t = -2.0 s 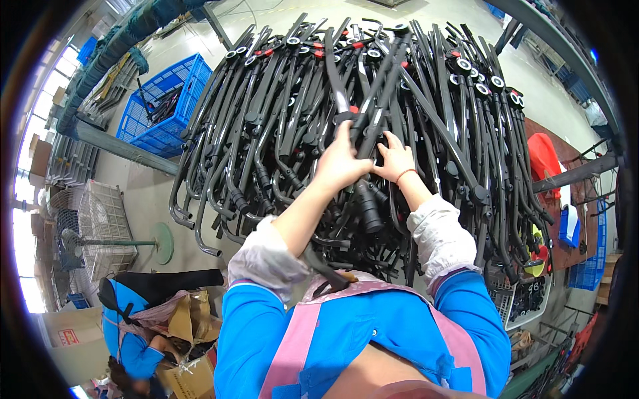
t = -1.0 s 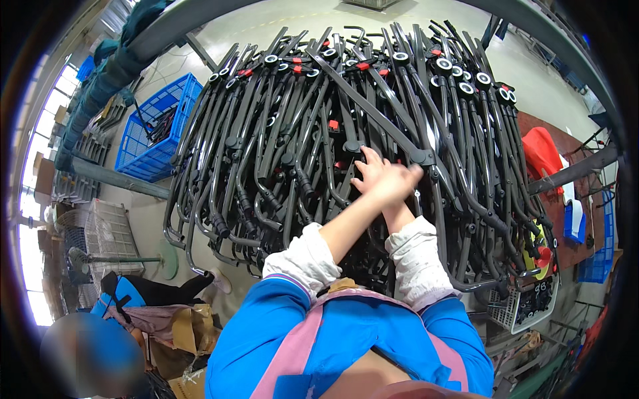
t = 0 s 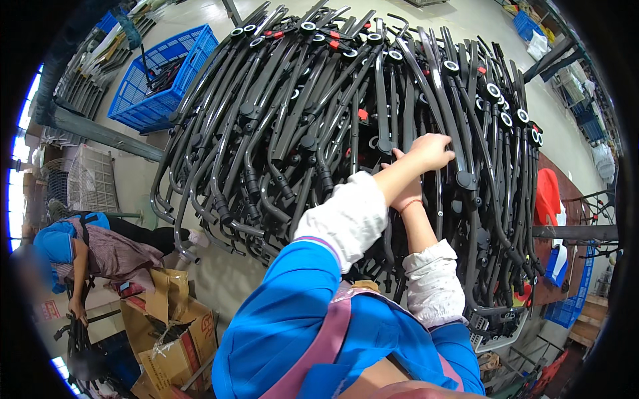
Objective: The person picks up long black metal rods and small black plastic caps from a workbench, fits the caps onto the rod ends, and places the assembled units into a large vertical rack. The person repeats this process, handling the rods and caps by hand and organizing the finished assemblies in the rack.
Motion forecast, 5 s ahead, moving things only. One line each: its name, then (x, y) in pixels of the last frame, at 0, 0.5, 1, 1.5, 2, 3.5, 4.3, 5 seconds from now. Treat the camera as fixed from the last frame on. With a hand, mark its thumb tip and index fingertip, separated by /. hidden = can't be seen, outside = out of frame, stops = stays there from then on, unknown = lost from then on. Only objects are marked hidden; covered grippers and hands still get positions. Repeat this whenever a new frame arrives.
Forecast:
black hinged tube frame: hidden hidden hidden (211, 128) (207, 131) (278, 126) (491, 169) (476, 178)
left hand: (450, 156)/(444, 142) (285, 137)/(263, 115) (247, 133)/(234, 116) (229, 152)/(211, 126) (225, 149)/(206, 125) (290, 136)/(272, 116) (503, 177)/(466, 132) (480, 190)/(463, 155)
right hand: (382, 174)/(389, 154) (385, 184)/(386, 165) (384, 183)/(386, 165) (385, 183)/(386, 165) (386, 182)/(387, 164) (385, 180)/(384, 164) (367, 182)/(374, 162) (384, 187)/(388, 166)

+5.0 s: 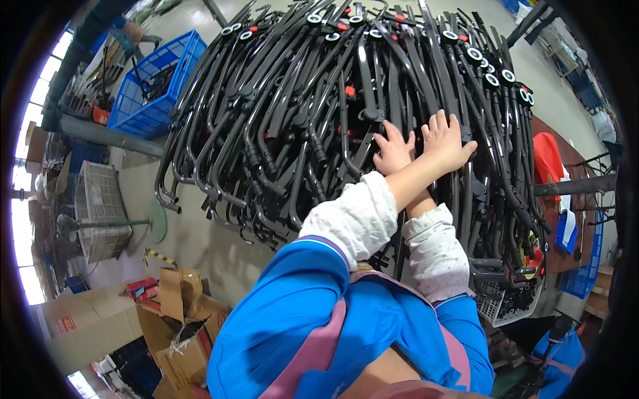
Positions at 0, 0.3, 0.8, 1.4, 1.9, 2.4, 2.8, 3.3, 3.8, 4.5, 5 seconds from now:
black hinged tube frame: (301, 121) (301, 121) (301, 121) (309, 87) (326, 102) (338, 107) (342, 105) (334, 113) stops
black hinged tube frame: hidden hidden hidden hidden (304, 122) (304, 122) (322, 114) (340, 119) (334, 123) (330, 133) (330, 133)
black hinged tube frame: hidden hidden hidden hidden hidden hidden (295, 125) (295, 125) (295, 125) (318, 136) (321, 136)
left hand: (470, 146)/(447, 114) (345, 151)/(329, 134) (295, 144)/(276, 134) (305, 144)/(304, 141) (340, 167)/(330, 163) (349, 174)/(337, 163) (337, 180)/(333, 172) (363, 186)/(361, 169) (349, 186)/(343, 172) (317, 199)/(310, 200) (317, 200)/(310, 200)
right hand: (377, 156)/(377, 135) (374, 157)/(378, 137) (371, 162)/(379, 138) (374, 151)/(378, 138) (370, 132)/(376, 119) (350, 149)/(367, 107) (358, 145)/(373, 108) (347, 146)/(379, 109) (347, 150)/(375, 116) (354, 155)/(378, 119) (319, 172)/(322, 155)

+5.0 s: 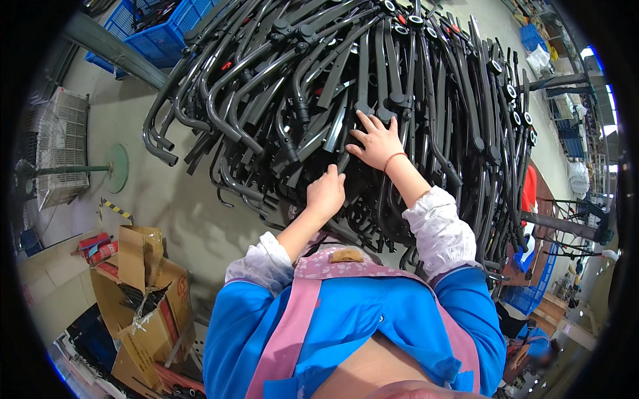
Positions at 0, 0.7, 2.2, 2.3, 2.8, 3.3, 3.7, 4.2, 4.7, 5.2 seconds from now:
black hinged tube frame: (306, 33) (306, 33) (301, 55) (303, 57) (335, 97) (329, 103) (329, 102) (333, 103) hidden hidden
black hinged tube frame: (282, 28) (282, 28) (282, 28) (282, 28) (282, 28) (282, 28) (282, 28) (310, 64) (328, 87) (326, 91)
left hand: (343, 176)/(333, 174) (283, 67)/(267, 43) (291, 85)/(283, 77) (296, 91)/(288, 86) (340, 132)/(332, 131) (290, 90)/(260, 62) (288, 103)/(255, 55) (301, 108)/(285, 106) (337, 156)/(326, 144) (260, 139)/(232, 123)
right hand: (350, 147)/(355, 130) (348, 148)/(354, 132) (345, 149)/(352, 133) (345, 148)/(351, 133) (364, 132)/(362, 132) (334, 116)/(343, 98) (332, 117)/(343, 97) (337, 115)/(345, 96) (319, 121)/(318, 104) (318, 123)/(316, 105)

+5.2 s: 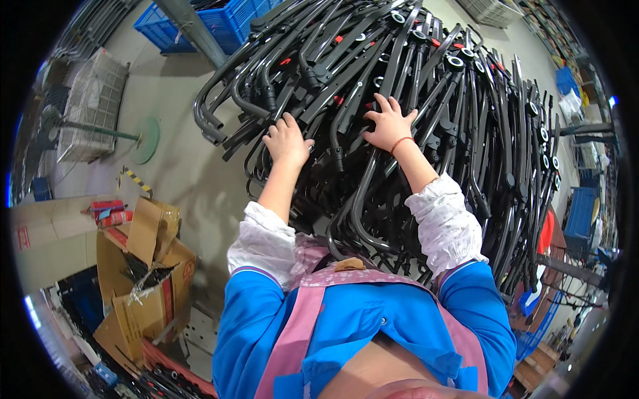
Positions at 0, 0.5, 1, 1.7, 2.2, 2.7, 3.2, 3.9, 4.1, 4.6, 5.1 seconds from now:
black hinged tube frame: (303, 118) (345, 97) stops
black hinged tube frame: hidden hidden hidden hidden (288, 27) (272, 29) (293, 54) (359, 66) (381, 75) (414, 105) (380, 113)
left hand: (308, 139)/(284, 117) (337, 165)/(325, 162) outside (314, 62)/(286, 39) (313, 63)/(301, 54) (290, 65)/(269, 26) (319, 76)/(301, 43) (376, 124)/(359, 82) (399, 140)/(384, 94) (318, 65)/(286, 36) (309, 69)/(293, 53)
right hand: (368, 135)/(368, 118) (360, 121)/(373, 116) (342, 121)/(348, 95) (334, 127)/(348, 97) (335, 127)/(349, 96) (337, 128)/(351, 96) (348, 109)/(359, 92) (357, 76)/(399, 76) (383, 87)/(412, 75) (413, 111)/(437, 91) (386, 94)/(411, 79)

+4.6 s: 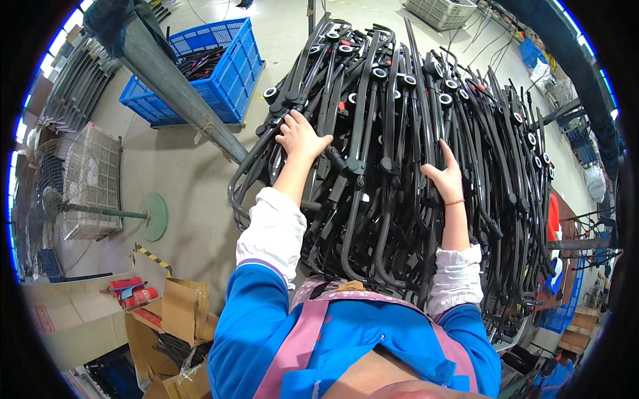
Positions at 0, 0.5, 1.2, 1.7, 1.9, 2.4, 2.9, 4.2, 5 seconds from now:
black hinged tube frame: (430, 178) (405, 192) stops
black hinged tube frame: (295, 100) (301, 108) (311, 120) (446, 139) (444, 165) (429, 168) stops
black hinged tube frame: hidden hidden hidden (275, 121) (273, 124) (283, 121) (312, 125) (462, 127) (450, 173)
left hand: (328, 140)/(290, 114) (321, 146)/(300, 129) (326, 168)/(317, 152) (358, 154)/(349, 145) (279, 141)/(264, 126) (284, 145)/(277, 135) (316, 162)/(312, 151) (292, 144)/(261, 120) (306, 157)/(280, 138)
right hand: (423, 170)/(438, 142) (396, 157)/(413, 136) (315, 139)/(344, 120) (450, 156)/(452, 145) (443, 189)/(462, 173) (433, 194)/(453, 167) (309, 119)/(344, 117) (474, 148)/(463, 130) (454, 188)/(467, 162)

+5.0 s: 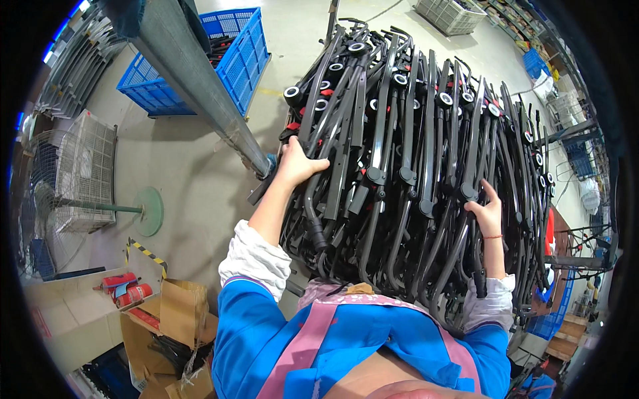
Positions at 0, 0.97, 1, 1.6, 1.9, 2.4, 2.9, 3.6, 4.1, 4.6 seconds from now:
left hand: (326, 165)/(296, 142) (308, 177)/(273, 147) (308, 177)/(274, 148) (352, 148)/(330, 137) (356, 138)/(339, 135) (340, 152)/(330, 129) (415, 228)/(419, 215) (464, 397)/(465, 395) outside outside
right hand: (469, 205)/(482, 181) (459, 206)/(471, 174) (458, 206)/(470, 174) (455, 200)/(470, 185) (456, 206)/(468, 191) (456, 196)/(463, 190) (448, 294)/(471, 265) (448, 390)/(455, 386) outside outside

